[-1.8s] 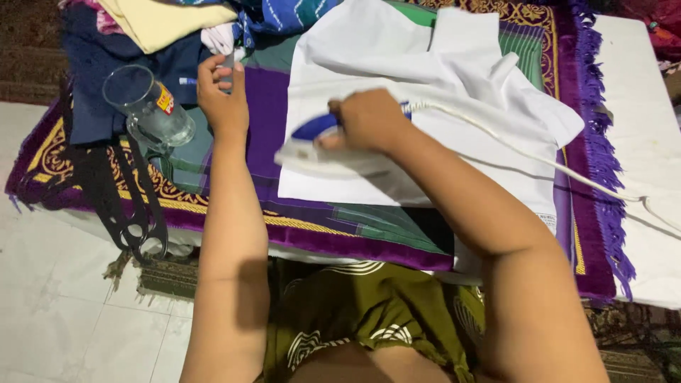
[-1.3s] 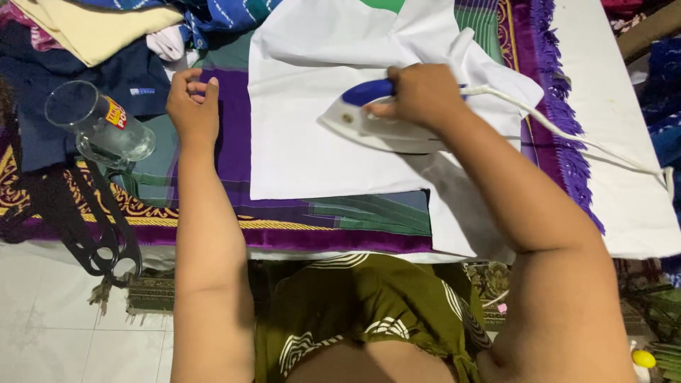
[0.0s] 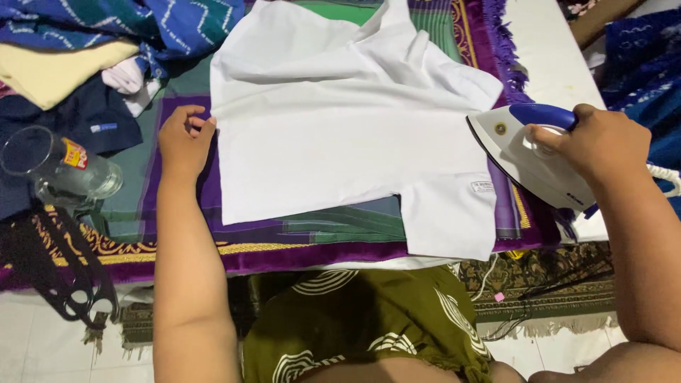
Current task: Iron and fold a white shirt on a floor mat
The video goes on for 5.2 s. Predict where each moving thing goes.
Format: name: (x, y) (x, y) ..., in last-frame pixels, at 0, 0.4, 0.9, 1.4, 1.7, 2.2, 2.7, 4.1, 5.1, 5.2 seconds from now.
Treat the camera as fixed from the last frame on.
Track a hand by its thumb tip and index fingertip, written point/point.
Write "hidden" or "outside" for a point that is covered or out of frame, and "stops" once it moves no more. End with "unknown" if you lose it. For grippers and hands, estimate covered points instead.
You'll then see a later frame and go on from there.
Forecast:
blue and white iron: (537, 151) (563, 143) (560, 109) (560, 98) (556, 78) (488, 68) (482, 61) stops
white short-sleeved shirt: (351, 122) (351, 122) (351, 122) (364, 123) (329, 110) (311, 117) (318, 94) (329, 98) (343, 69) (349, 60)
left hand: (213, 121)/(201, 111) (250, 129)/(241, 117) (466, 199)/(471, 177) (505, 189)/(498, 183) (359, 149)/(342, 151) (297, 147)/(300, 140) (387, 76)/(401, 69) (295, 23)/(301, 31) (331, 24)/(320, 27) (334, 4)/(329, 4)
right hand: (528, 138)/(579, 133) (561, 120)/(610, 122) (568, 78)/(613, 81) (573, 73)/(611, 75) (572, 50)/(611, 52) (466, 54)/(498, 22) (369, 179)/(369, 157) (389, 171)/(379, 142) (435, 108)/(431, 83) (433, 110)/(429, 85)

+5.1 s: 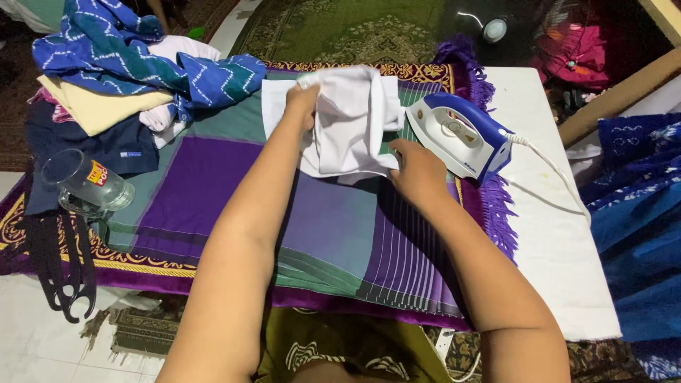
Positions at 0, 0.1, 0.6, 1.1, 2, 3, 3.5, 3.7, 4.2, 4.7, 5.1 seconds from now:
white short-sleeved shirt: (343, 122) (348, 115) (355, 129) (349, 128) (340, 128) (342, 127) (364, 124) (370, 108) (279, 130) (265, 175) (267, 200)
left hand: (323, 85)/(317, 86) (325, 70)/(324, 69) (339, 110)/(339, 112) (330, 113)/(331, 114) (304, 109)/(296, 104) (314, 127)/(302, 119) (342, 88)/(352, 92) (342, 42)/(355, 44) (199, 107)/(204, 106) (163, 189)/(178, 186) (184, 225)/(193, 221)
right hand: (390, 174)/(389, 150) (386, 176)/(385, 152) (379, 202)/(372, 182) (378, 199)/(370, 180) (385, 191)/(380, 178) (381, 193)/(379, 180) (370, 195)/(378, 180) (367, 186)/(377, 175) (381, 167)/(375, 146) (410, 165)/(400, 150) (385, 251)/(380, 241)

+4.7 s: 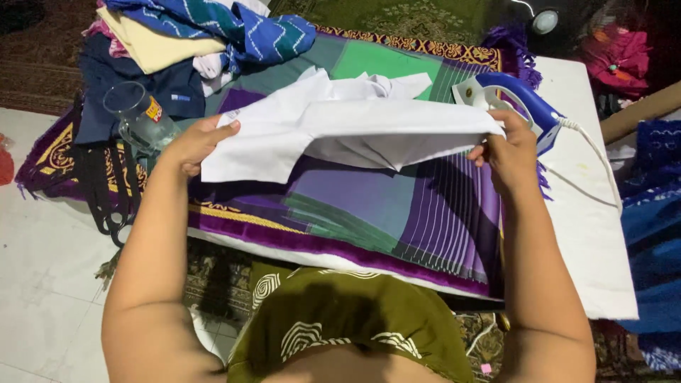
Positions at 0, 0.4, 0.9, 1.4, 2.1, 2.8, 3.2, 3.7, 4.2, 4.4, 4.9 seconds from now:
white short-sleeved shirt: (340, 126) (333, 153) (333, 160) (331, 158) (339, 156) (346, 149) stops
left hand: (239, 127)/(248, 128) (248, 168)/(254, 166) (228, 170)/(232, 169) (232, 175)/(235, 173) (263, 36)/(225, 8) (320, 119)/(306, 101) (321, 117)/(308, 102) (322, 118)/(307, 109) stops
right hand: (485, 132)/(478, 117) (441, 215)/(437, 205) (434, 227)/(436, 217) (436, 233)/(438, 220) (437, 237)/(437, 221) (437, 231)/(432, 217) stops

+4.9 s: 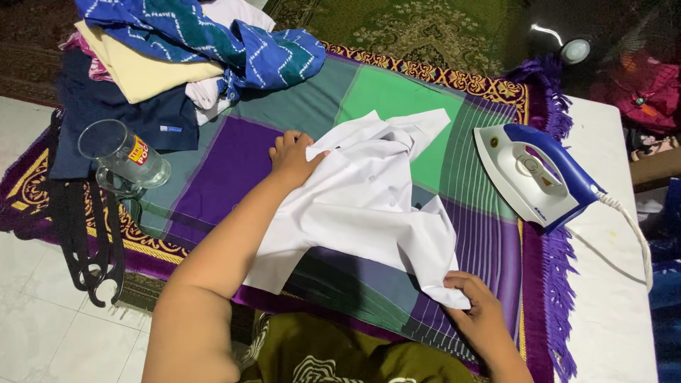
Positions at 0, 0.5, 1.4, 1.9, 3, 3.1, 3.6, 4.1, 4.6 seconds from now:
white short-sleeved shirt: (354, 196) (356, 195) (354, 200) (400, 61) (365, 152) (356, 160) (343, 164) (345, 162) (348, 162)
left hand: (327, 155)/(310, 145) (327, 155)/(312, 143) (331, 158)/(327, 151) (326, 37)/(282, 1) (282, 229)/(289, 226) (281, 246)/(290, 241) (305, 148)/(277, 135) (290, 145)/(274, 123) (286, 146)/(272, 111)
right hand: (443, 302)/(445, 285) (443, 302)/(444, 285) (474, 292)/(453, 261) (516, 86)/(517, 74) (521, 213)/(513, 196) (506, 231)/(501, 212) (438, 220)/(452, 193) (416, 224)/(422, 199) (459, 177)/(463, 169)

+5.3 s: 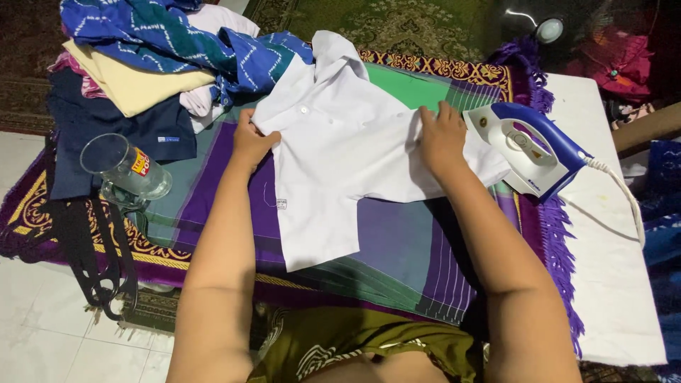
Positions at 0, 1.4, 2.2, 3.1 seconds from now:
left hand: (280, 135)/(262, 113) (279, 130)/(247, 88) (284, 129)/(248, 88) (337, 166)/(330, 130)
right hand: (423, 136)/(423, 111) (486, 209)/(477, 191) (327, 249)/(314, 234) (496, 109)/(520, 87)

